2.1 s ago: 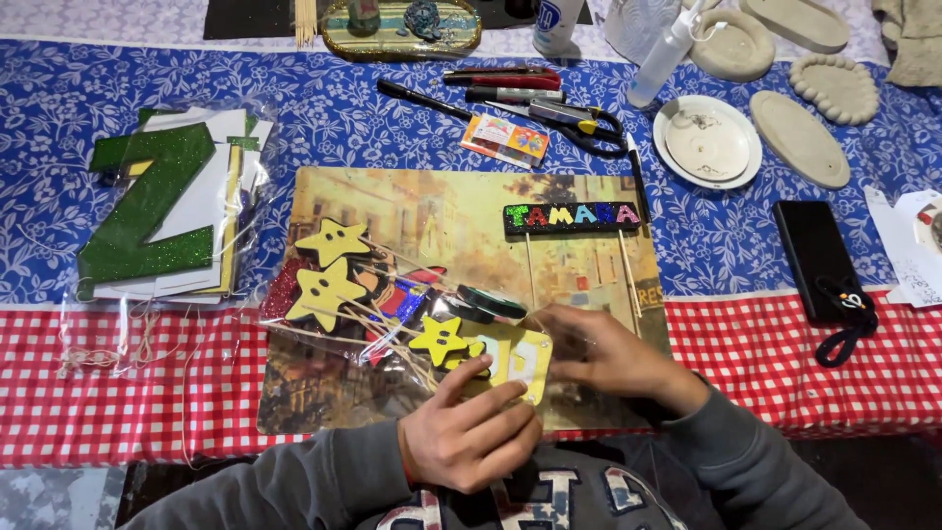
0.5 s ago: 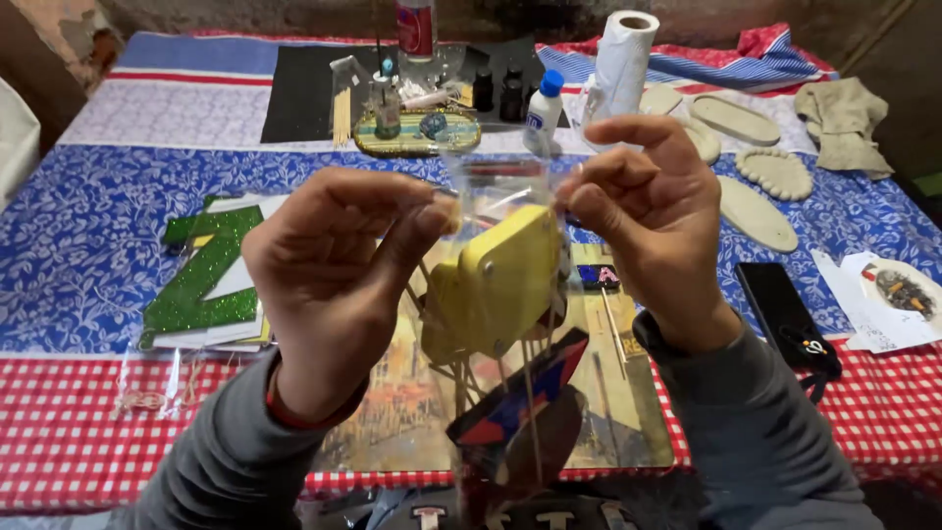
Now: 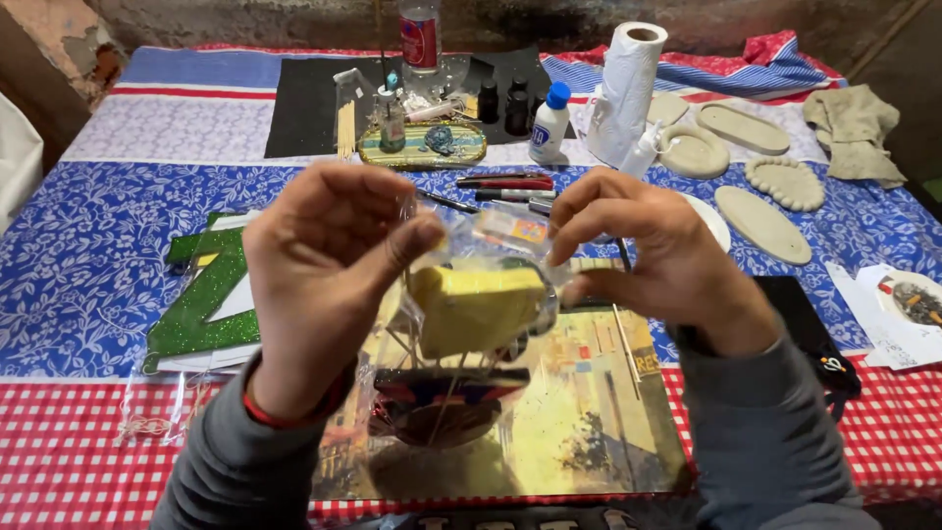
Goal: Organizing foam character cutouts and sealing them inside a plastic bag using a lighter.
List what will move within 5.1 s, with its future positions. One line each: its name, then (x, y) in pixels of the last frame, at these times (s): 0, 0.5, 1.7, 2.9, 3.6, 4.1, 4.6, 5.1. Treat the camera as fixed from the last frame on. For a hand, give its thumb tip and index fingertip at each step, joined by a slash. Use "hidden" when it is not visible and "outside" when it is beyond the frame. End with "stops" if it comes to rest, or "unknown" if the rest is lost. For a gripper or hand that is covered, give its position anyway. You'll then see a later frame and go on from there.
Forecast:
clear plastic bag of foam character cutouts: (459, 336) (443, 241) (528, 276) (522, 273) (533, 265) (526, 259) stops
left hand: (423, 219)/(399, 191) (419, 151)/(382, 109) (450, 259)/(440, 210) (441, 203)/(434, 185) (442, 210)/(434, 196) (429, 192)/(431, 181) (437, 190)/(441, 157) (426, 195)/(428, 183)
right hand: (564, 292)/(561, 243) (551, 152)/(554, 131) (614, 164)/(615, 166) (638, 193)/(671, 172) (658, 190)/(649, 184) (629, 199)/(638, 178) (630, 191)/(641, 162) (630, 191)/(634, 186)

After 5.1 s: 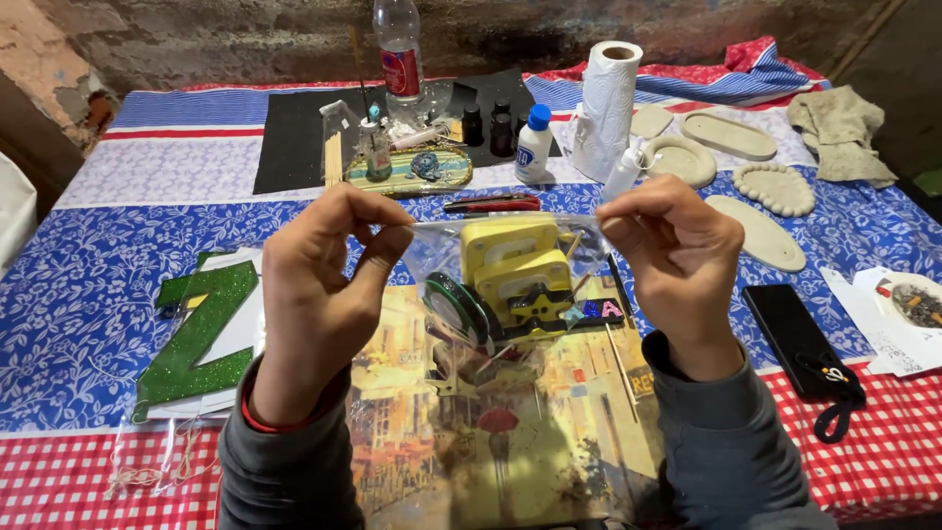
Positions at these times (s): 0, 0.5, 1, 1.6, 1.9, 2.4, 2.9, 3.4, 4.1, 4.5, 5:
clear plastic bag of foam character cutouts: (500, 297) (504, 298) (502, 298) (505, 298) (500, 297) (500, 303) (502, 307) (517, 308) (512, 309) (508, 303) (509, 297)
left hand: (398, 237)/(398, 226) (405, 222)/(406, 210) (399, 218)/(401, 212) (418, 235)/(411, 212) (413, 224)/(400, 222) (406, 226)/(394, 232) (402, 221)/(402, 234) (534, 260)/(529, 223) (498, 280)/(475, 221) (419, 250)/(393, 192) (442, 259)/(421, 191)
right hand: (603, 220)/(605, 215) (609, 218)/(612, 204) (604, 223)/(606, 213) (608, 226)/(613, 204) (597, 236)/(603, 208) (596, 237)/(596, 211) (598, 239)/(596, 252) (586, 241)/(583, 251) (586, 229)/(591, 230) (593, 228)/(591, 226) (602, 228)/(621, 201)

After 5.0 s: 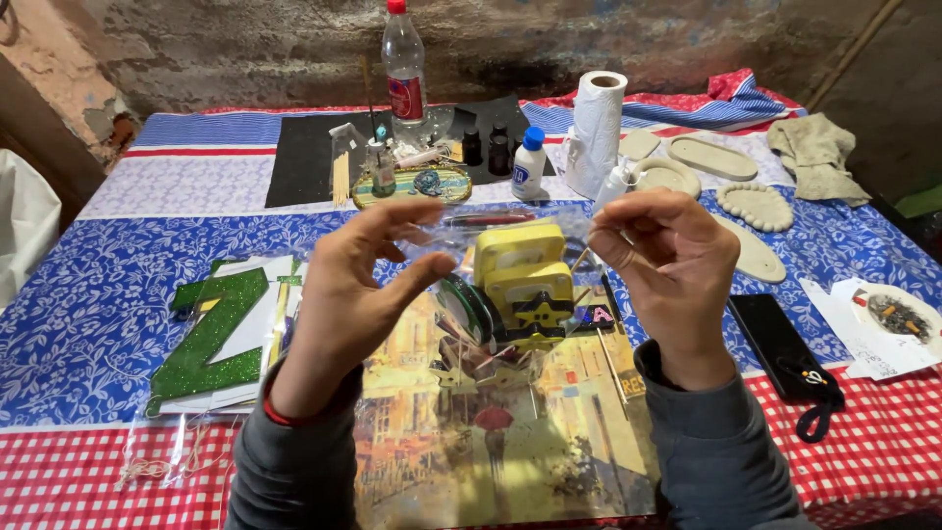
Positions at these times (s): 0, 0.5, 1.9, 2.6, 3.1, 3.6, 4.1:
left hand: (447, 262)/(429, 200) (426, 244)/(402, 199) (410, 230)/(378, 201) (408, 234)/(376, 210) (411, 238)/(370, 211) (413, 243)/(404, 221) (414, 220)/(409, 212)
right hand: (596, 235)/(613, 210) (627, 233)/(650, 202) (618, 224)/(626, 209) (608, 229)/(611, 220) (615, 226)/(645, 214) (615, 232)/(611, 226) (601, 224)/(596, 208)

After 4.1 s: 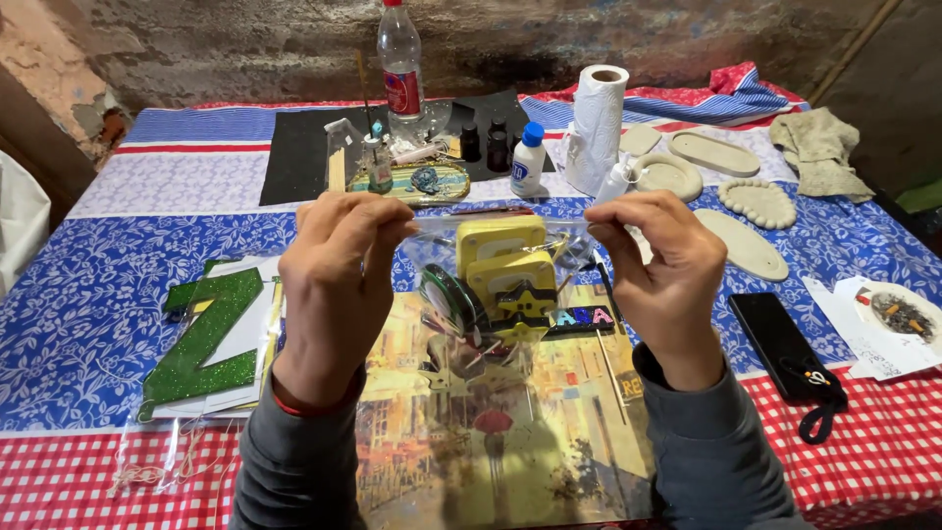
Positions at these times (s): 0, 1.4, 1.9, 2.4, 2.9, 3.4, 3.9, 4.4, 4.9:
clear plastic bag of foam character cutouts: (493, 294) (474, 306) (487, 306) (487, 306) (489, 305) (489, 301) (495, 301) (493, 302) (491, 290)
left hand: (407, 218)/(402, 210) (389, 224)/(393, 215) (403, 223)/(399, 198) (402, 231)/(397, 200) (398, 224)/(384, 205) (398, 225)/(377, 199) (401, 221)/(369, 195) (401, 231)/(353, 212) (408, 231)/(397, 221)
right hand: (599, 221)/(594, 204) (626, 224)/(628, 188) (593, 232)/(615, 209) (590, 239)/(604, 228) (600, 231)/(658, 206) (601, 222)/(618, 189) (613, 220)/(636, 214) (602, 231)/(602, 218) (593, 219)/(600, 202)

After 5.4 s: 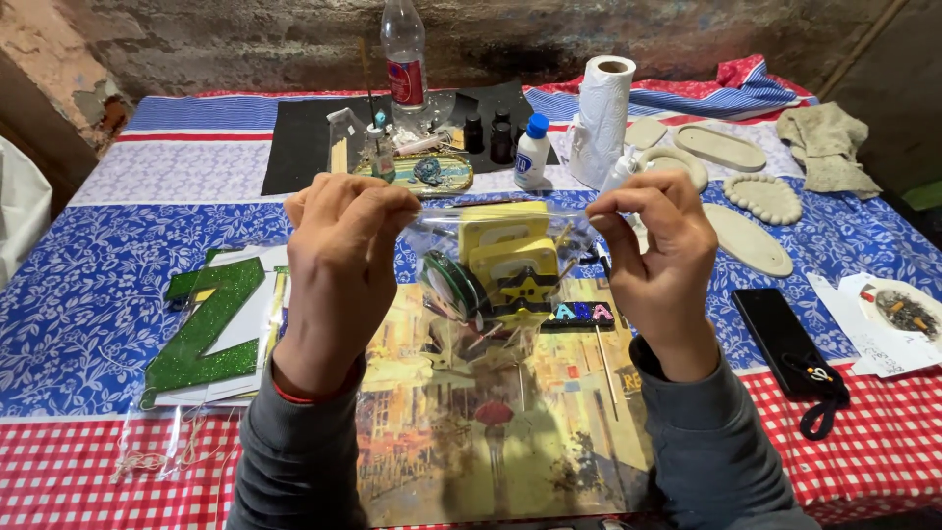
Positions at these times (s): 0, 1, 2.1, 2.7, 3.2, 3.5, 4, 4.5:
clear plastic bag of foam character cutouts: (495, 280) (499, 292) (502, 287) (495, 279) (478, 269) (480, 274) (485, 288) (482, 289)
small yellow and grey stapler: hidden hidden hidden hidden (562, 220) (603, 148) (641, 154) (623, 193)
left hand: (411, 207)/(410, 201) (410, 228)/(405, 228) (511, 234)/(504, 222) (498, 218)/(489, 221) (481, 215)/(476, 220) (488, 214)/(479, 220) (489, 222)/(486, 229) (487, 222)/(484, 228)
right hand: (598, 205)/(598, 198) (596, 219)/(592, 216) (578, 221)/(572, 224) (563, 182)/(562, 177) (551, 223)/(550, 204) (606, 145)/(591, 142) (664, 168)/(629, 141) (648, 211)/(612, 174)

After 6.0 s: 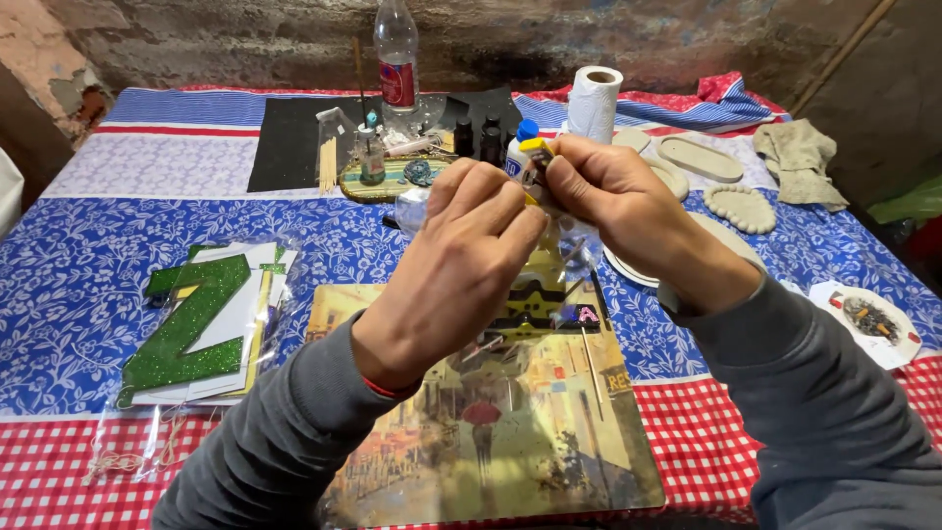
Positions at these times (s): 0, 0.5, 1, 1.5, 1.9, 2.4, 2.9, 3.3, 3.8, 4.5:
small yellow and grey stapler: (545, 171) (544, 172) (613, 176) (628, 229) (611, 149) (557, 201) (580, 205) (591, 224) (597, 237) (587, 250)
left hand: (521, 244)/(530, 231) (513, 234)/(527, 227) (517, 230)/(508, 233) (512, 233)/(500, 234) (515, 231)/(505, 229) (519, 234)/(509, 232) (519, 234)/(510, 234) (520, 234)/(510, 234) (522, 236)/(510, 240) (531, 247)/(524, 252)
right hand: (553, 170)/(521, 174) (555, 202)/(541, 171) (560, 222)/(560, 157) (611, 254)/(584, 228) (632, 165)/(618, 161) (603, 215)/(564, 173) (592, 256)/(585, 182) (618, 255)/(582, 197) (601, 267)/(585, 217) (586, 275)/(594, 239)

